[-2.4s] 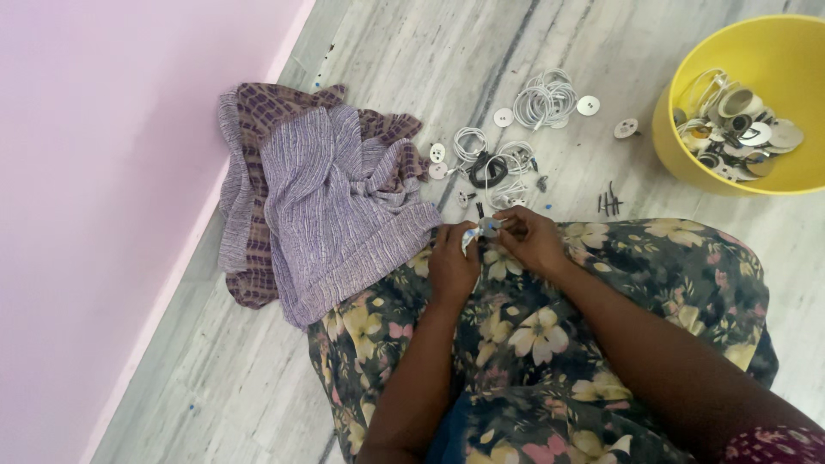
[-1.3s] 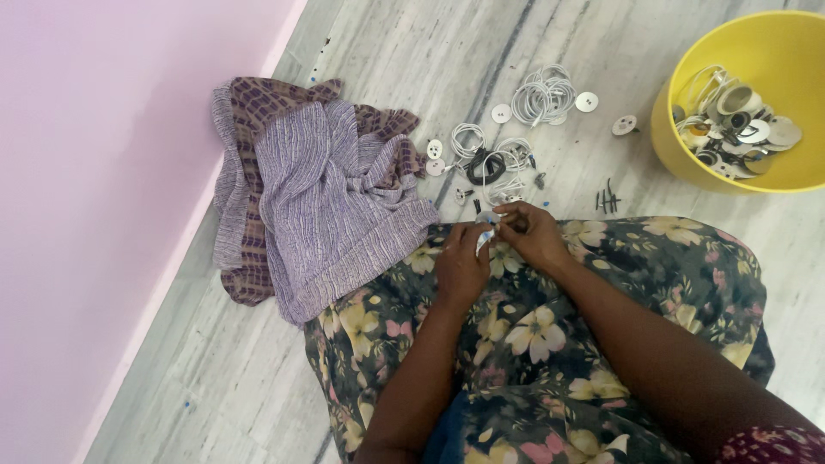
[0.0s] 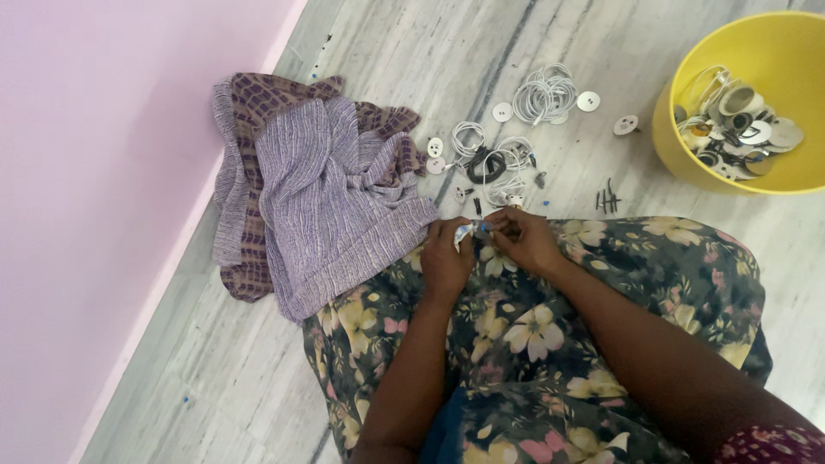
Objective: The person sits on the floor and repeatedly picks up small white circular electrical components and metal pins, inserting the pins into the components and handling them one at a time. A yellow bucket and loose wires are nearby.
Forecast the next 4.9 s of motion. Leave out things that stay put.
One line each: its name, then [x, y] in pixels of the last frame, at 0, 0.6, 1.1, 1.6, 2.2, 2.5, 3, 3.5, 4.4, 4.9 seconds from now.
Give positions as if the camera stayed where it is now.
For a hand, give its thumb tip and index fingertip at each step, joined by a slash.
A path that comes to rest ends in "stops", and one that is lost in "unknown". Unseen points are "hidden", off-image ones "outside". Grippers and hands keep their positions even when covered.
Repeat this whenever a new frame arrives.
small blue and white cloth: [463, 235] [460, 232] [458, 232] [452, 231] [449, 233] [451, 234] [445, 234] [473, 237] stops
white disc with pins: [483, 228] [525, 179] hidden hidden hidden hidden hidden hidden hidden hidden
white disc with pins: [625, 125] [625, 125] [625, 125] [628, 116] [584, 127] [556, 134] [500, 230] [494, 226] stops
left hand: [467, 234]/[465, 219] [463, 231]/[463, 219] [463, 232]/[460, 218] [457, 230]/[454, 217] [455, 232]/[453, 220] [456, 233]/[453, 220] [452, 231]/[446, 217] [480, 236]/[476, 219] stops
right hand: [494, 236]/[490, 221] [532, 191]/[537, 171] [579, 143]/[583, 133] [611, 147]/[619, 136] [614, 141]/[623, 131] [557, 147]/[563, 138] [507, 238]/[508, 217] [504, 231]/[504, 219] [498, 238]/[497, 225] [498, 238]/[496, 223]

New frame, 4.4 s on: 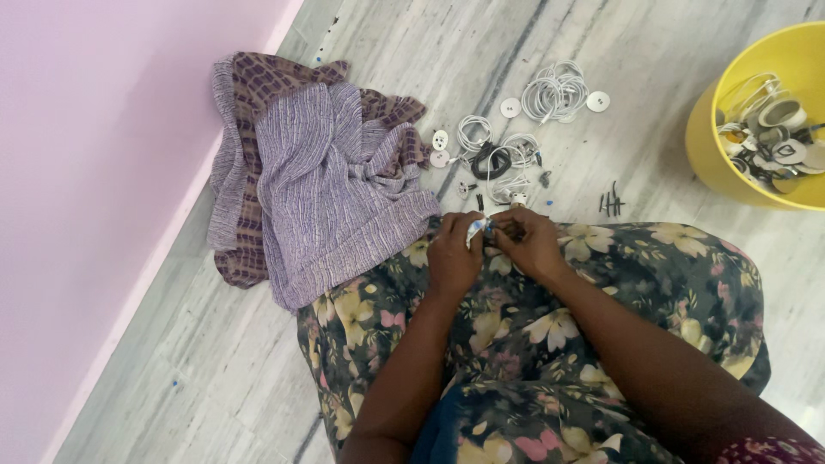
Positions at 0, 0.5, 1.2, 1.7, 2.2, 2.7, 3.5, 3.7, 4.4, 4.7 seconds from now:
small blue and white cloth: [476, 231] [472, 226] [486, 232] [478, 231] [476, 228] [475, 230] [463, 263] [460, 269] [488, 238] [472, 233]
white disc with pins: [491, 224] [490, 221] [495, 223] [492, 220] [491, 221] [499, 213] [481, 233] [486, 245] [496, 226] [492, 228]
left hand: [480, 229]/[479, 215] [477, 226]/[477, 211] [489, 235]/[489, 216] [480, 230]/[480, 216] [479, 227]/[480, 214] [479, 231]/[479, 215] [480, 237]/[474, 238] [484, 247]/[479, 243] [493, 240]/[496, 225] [475, 231]/[479, 216]
right hand: [497, 232]/[497, 219] [496, 232]/[496, 216] [497, 231]/[497, 218] [499, 227]/[498, 213] [498, 229]/[497, 218] [506, 219]/[512, 207] [492, 235]/[491, 217] [496, 236]/[491, 223] stops

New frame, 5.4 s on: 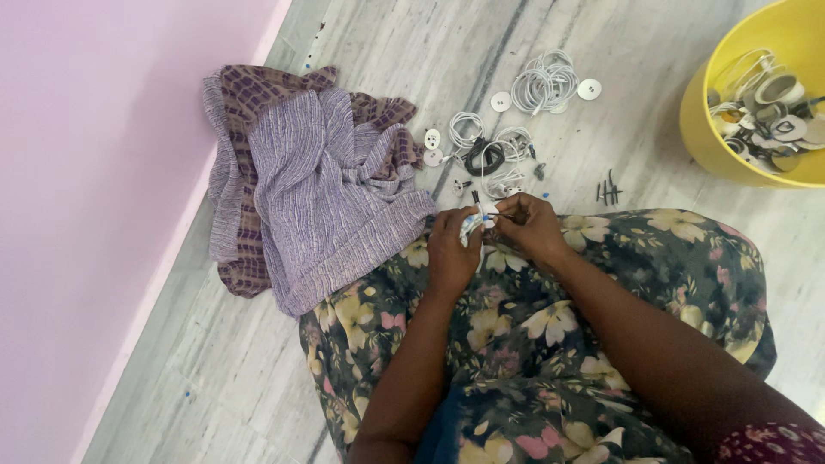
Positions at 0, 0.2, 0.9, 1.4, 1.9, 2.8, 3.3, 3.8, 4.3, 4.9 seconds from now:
small blue and white cloth: [470, 227] [481, 235] [469, 230] [465, 229] [466, 229] [485, 233] stops
left hand: [480, 227]/[473, 207] [484, 236]/[485, 220] [473, 231]/[473, 214] [469, 228]/[466, 212] [473, 229]/[467, 213] [485, 236]/[487, 220] [482, 239]/[486, 219] [483, 235]/[484, 215] [484, 239]/[485, 222] [491, 237]/[487, 224]

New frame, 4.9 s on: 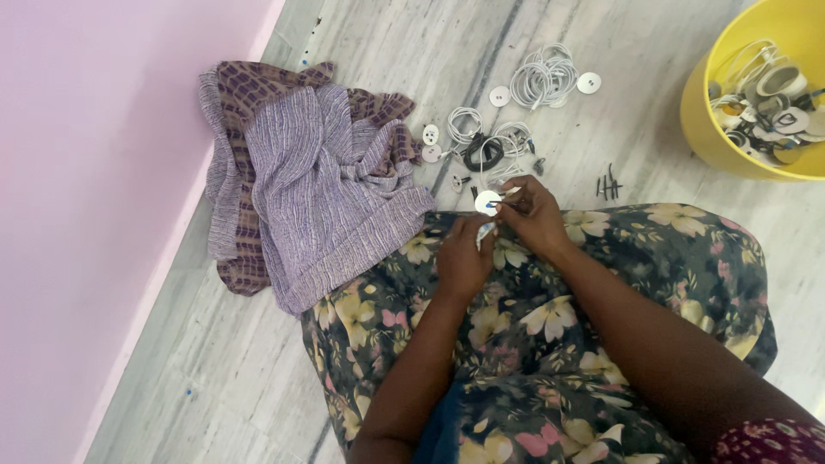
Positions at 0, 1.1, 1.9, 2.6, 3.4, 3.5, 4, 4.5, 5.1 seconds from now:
small blue and white cloth: [485, 233] [461, 284] [484, 237] [474, 228] [440, 226] [436, 224] [422, 223] [429, 225] [431, 218]
white disc with pins: [489, 202] [476, 232] [492, 217] [485, 204] [459, 170] [456, 168] hidden hidden hidden
large bunch of white wire loops: [543, 76] [543, 76] [543, 76] [543, 76] [543, 76] [543, 76] [543, 76] [543, 76] [513, 94]
black wire coil: [482, 152] [482, 152] [482, 152] [482, 152] [482, 152] [482, 152] [505, 151] [563, 171] [563, 171]
small white wire coil: [464, 124] [464, 124] [464, 124] [464, 124] [464, 124] [464, 124] [478, 125] [520, 184] [520, 184]
left hand: [491, 233]/[487, 220] [481, 249]/[476, 241] [490, 233]/[487, 216] [475, 225]/[474, 212] [443, 220]/[441, 207] [439, 219]/[435, 206] [426, 217]/[419, 206] [432, 220]/[428, 207] [437, 214]/[432, 200]
right hand: [501, 209]/[504, 193] [485, 238]/[476, 224] [496, 222]/[493, 215] [500, 207]/[499, 198] [471, 180]/[467, 165] [454, 180]/[449, 161] [464, 170]/[449, 161] [540, 107]/[541, 88] [501, 106]/[521, 70]

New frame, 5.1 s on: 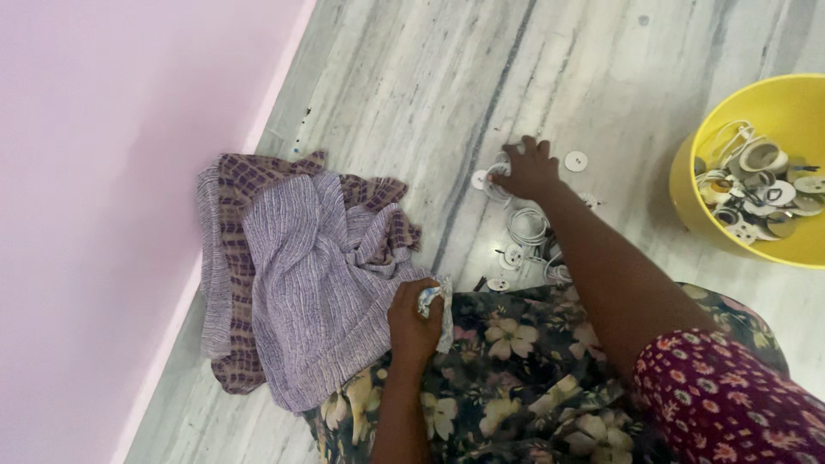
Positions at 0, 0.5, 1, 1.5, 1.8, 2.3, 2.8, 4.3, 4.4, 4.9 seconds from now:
small blue and white cloth: [433, 303] [434, 312] [464, 320] [491, 345] [468, 342] [476, 318] [467, 304] [473, 314] stops
white two-slot disc: [576, 161] [559, 177] [543, 192] [513, 331] [499, 317] [484, 306] [478, 296] stops
white two-slot disc: [480, 179] [443, 213] stops
large bunch of white wire loops: [503, 184] [474, 261] stops
left hand: [438, 298]/[433, 285] [439, 307]/[435, 291] [458, 293]/[459, 284] [505, 322]/[490, 306] [473, 324]/[466, 310] [481, 317]/[478, 301] [472, 303]/[469, 287] [477, 315]/[478, 298] stops
right hand: [488, 182]/[504, 149] [569, 163]/[555, 142] [540, 191]/[538, 183] [509, 315]/[509, 296] [505, 305]/[504, 293] [490, 304]/[487, 295] [490, 298]/[486, 291] stops

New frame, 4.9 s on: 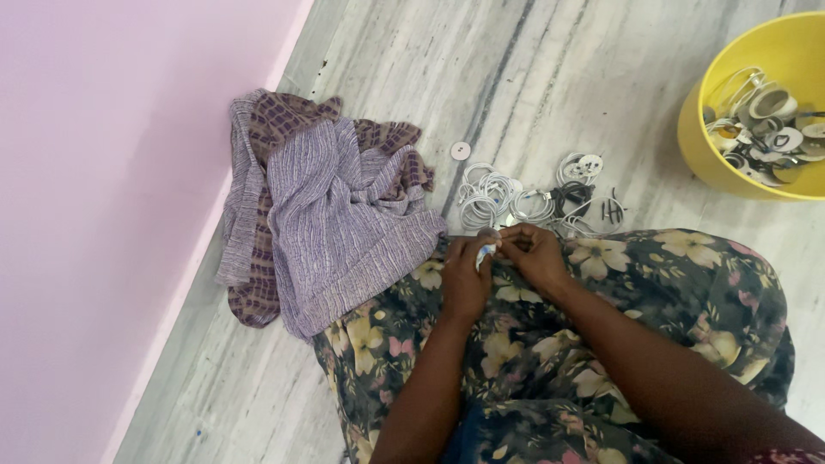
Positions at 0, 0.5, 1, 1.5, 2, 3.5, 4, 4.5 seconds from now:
small blue and white cloth: [485, 254] [477, 252] [472, 251] [470, 250] [479, 252] [486, 256] [486, 255] [465, 250]
white two-slot disc: [487, 236] [490, 237] [490, 240] [488, 244] [498, 245] [499, 251] [493, 248] [486, 244]
left hand: [488, 257]/[490, 241] [481, 254]/[481, 237] [475, 250]/[476, 235] [473, 248]/[474, 233] [482, 253]/[483, 236] [491, 256]/[493, 240] [491, 256]/[493, 239] [474, 245]/[471, 232]
right hand: [500, 243]/[499, 237] [500, 243]/[500, 238] [499, 246]/[498, 240] [497, 249]/[496, 243] [496, 254]/[493, 240] [493, 262]/[498, 259] [494, 262]/[497, 257] [491, 249]/[492, 245]

